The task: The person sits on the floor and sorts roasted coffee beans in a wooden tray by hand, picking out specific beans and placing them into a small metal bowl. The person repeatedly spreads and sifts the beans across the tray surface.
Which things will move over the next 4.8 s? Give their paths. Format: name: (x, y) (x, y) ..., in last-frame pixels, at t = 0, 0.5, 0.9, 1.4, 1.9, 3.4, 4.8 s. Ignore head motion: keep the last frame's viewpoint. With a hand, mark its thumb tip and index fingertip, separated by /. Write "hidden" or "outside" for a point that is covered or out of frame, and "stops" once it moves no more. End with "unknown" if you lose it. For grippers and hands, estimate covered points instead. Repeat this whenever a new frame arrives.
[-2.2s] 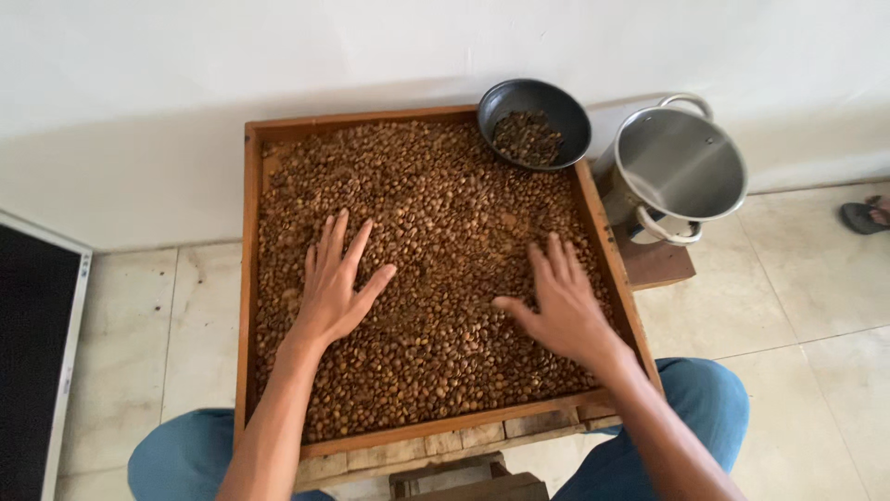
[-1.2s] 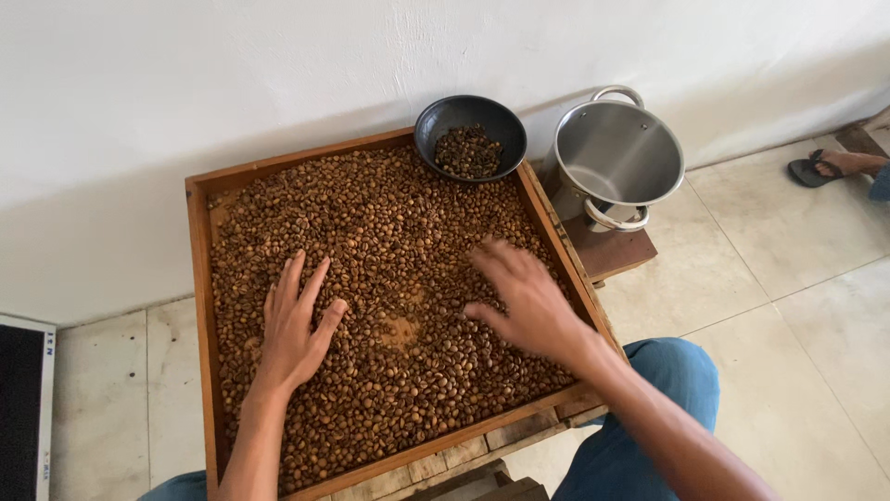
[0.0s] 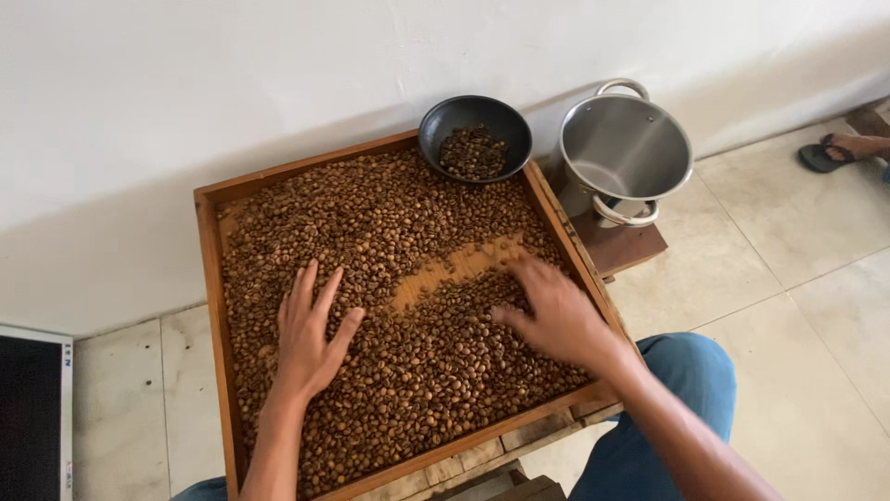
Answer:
roasted coffee beans: (392, 309) (400, 306) (399, 302) (393, 306) (396, 312) (389, 287) (382, 283)
left hand: (359, 310)/(339, 268) (361, 312)/(342, 266) (361, 309)/(342, 265) (362, 307)/(338, 269) (355, 297)/(343, 268) (362, 297)/(357, 271) (321, 280)/(329, 298)
right hand: (490, 310)/(505, 257) (419, 399)/(376, 355) (404, 394)/(375, 357) (414, 357)/(408, 301) (432, 239)/(442, 208) (402, 305)/(390, 305) (368, 374)/(337, 306)

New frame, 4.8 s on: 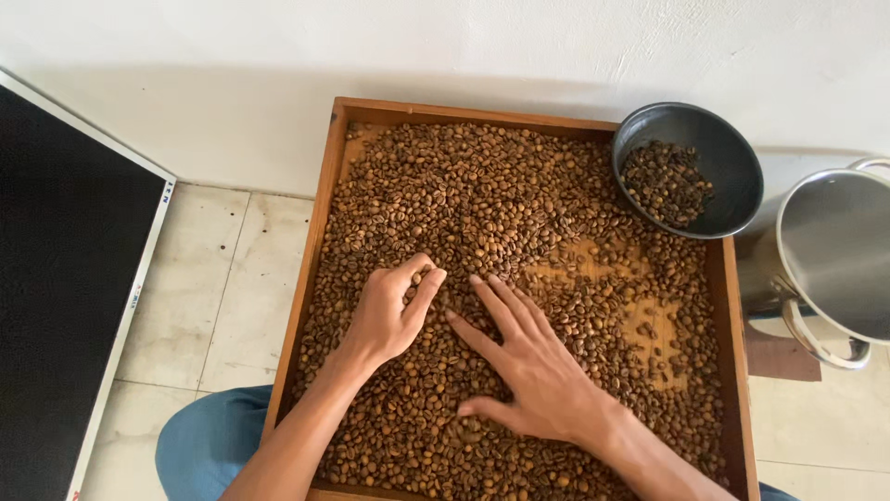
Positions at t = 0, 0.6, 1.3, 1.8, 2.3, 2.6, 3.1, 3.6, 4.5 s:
left hand: (441, 274)/(437, 292) (487, 327)/(477, 274) (442, 295)/(463, 265) (447, 293)/(465, 264) (447, 293)/(464, 266) (447, 295)/(462, 268) (448, 294)/(463, 267) (489, 349)/(503, 291) (494, 336)/(512, 310)
right hand: (453, 411)/(446, 311) (580, 280)/(570, 266) (555, 295)/(546, 288) (525, 359)/(511, 354) (527, 333)/(517, 333) (558, 304)/(540, 284) (541, 368)/(527, 362) (730, 220)/(723, 212) (587, 313)/(614, 259)

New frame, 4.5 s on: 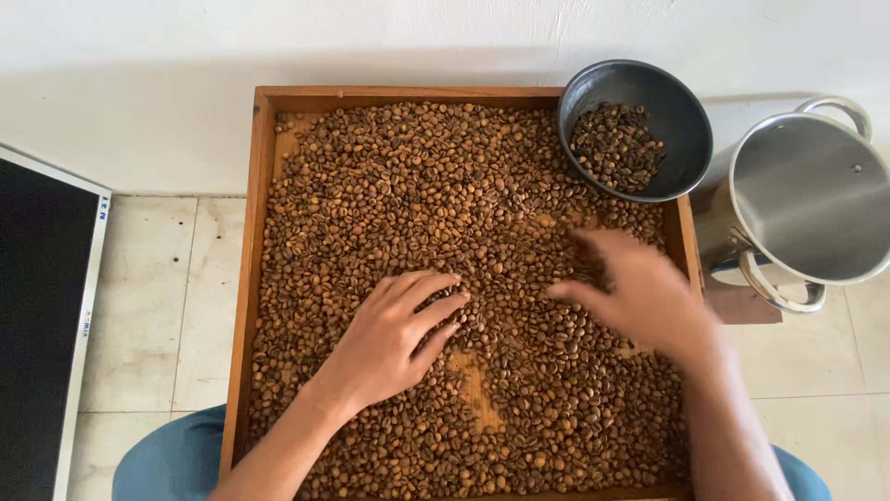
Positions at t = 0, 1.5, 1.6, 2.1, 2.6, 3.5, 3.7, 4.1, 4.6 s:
left hand: (452, 328)/(469, 298) (468, 349)/(476, 301) (465, 346)/(475, 302) (428, 308)/(443, 282) (460, 340)/(459, 282) (433, 327)/(428, 266) (412, 308)/(426, 271) (442, 357)/(440, 284) (432, 342)/(452, 304)
right hand: (544, 293)/(569, 232) (529, 292)/(515, 288) (531, 291)/(517, 287) (526, 278)/(514, 266) (546, 252)/(521, 227) (510, 305)/(495, 303) (511, 294)/(496, 283) (492, 321)/(487, 279) (512, 289)/(500, 275)

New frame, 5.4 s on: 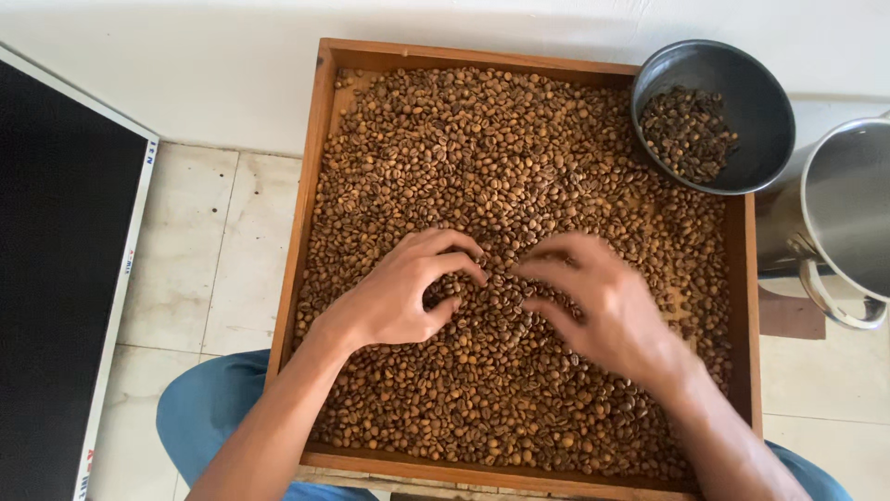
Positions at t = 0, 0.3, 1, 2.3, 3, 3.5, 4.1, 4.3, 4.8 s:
roasted coffee beans: (517, 267) (517, 268) (516, 268) (514, 269) (519, 274) (525, 281) (524, 290) (513, 298) (510, 290)
left hand: (454, 306)/(484, 283) (448, 295)/(470, 273) (458, 294)/(476, 263) (482, 302)/(486, 288) (452, 253)/(470, 245) (424, 233)/(444, 223) (429, 233)/(449, 226) (438, 245)/(457, 229) (456, 257)/(451, 203)
right hand: (525, 297)/(515, 274) (486, 340)/(481, 331) (542, 284)/(529, 271) (526, 294)/(517, 292) (533, 301)/(533, 286) (545, 313)/(536, 294) (533, 318)/(526, 293) (583, 269)/(571, 247) (584, 299)/(625, 238)

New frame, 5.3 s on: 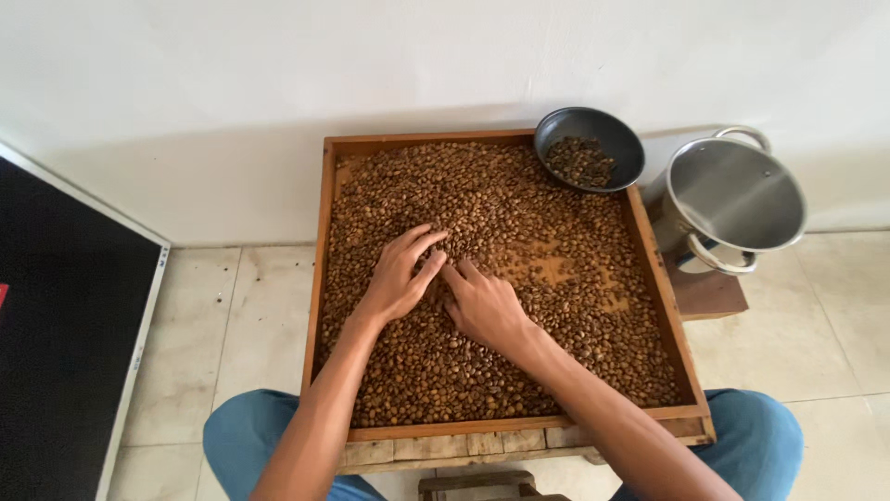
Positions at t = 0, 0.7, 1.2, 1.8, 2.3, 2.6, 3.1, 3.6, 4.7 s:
left hand: (445, 252)/(448, 233) (431, 248)/(445, 238) (452, 244)/(457, 225) (467, 248)/(459, 253) (458, 241)/(454, 239) (459, 239)/(454, 237) (470, 238)/(470, 234) (462, 232)/(456, 203) (469, 263)/(453, 210)
right hand: (448, 305)/(444, 274) (501, 249)/(490, 240) (528, 228)/(516, 219) (512, 250)/(508, 238) (492, 240)/(487, 230) (496, 237)/(490, 230) (602, 157)/(607, 167) (496, 216)/(533, 183) (527, 239)/(515, 229)

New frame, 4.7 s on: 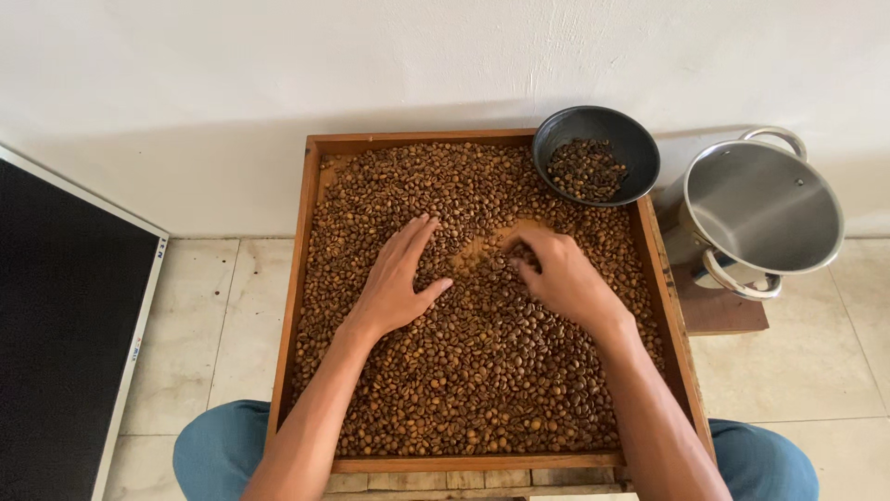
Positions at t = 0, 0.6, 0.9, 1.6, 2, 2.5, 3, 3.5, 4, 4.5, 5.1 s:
left hand: (453, 282)/(439, 222) (424, 265)/(438, 235) (424, 259)/(439, 235) (451, 285)/(453, 279) (470, 309)/(474, 272) (466, 304)/(472, 281) (467, 306)/(481, 275) (563, 425)/(586, 366) (486, 296)/(490, 248) (424, 244)/(424, 216) (452, 300)/(433, 241)
right hand: (516, 260)/(504, 247) (513, 244)/(495, 228) (521, 240)/(498, 212) (494, 249)/(487, 241) (493, 264)/(487, 240) (491, 282)/(489, 278) (493, 254)/(490, 250) (601, 191)/(606, 153) (536, 235)/(539, 210) (383, 360)/(405, 289) (506, 290)/(517, 241)

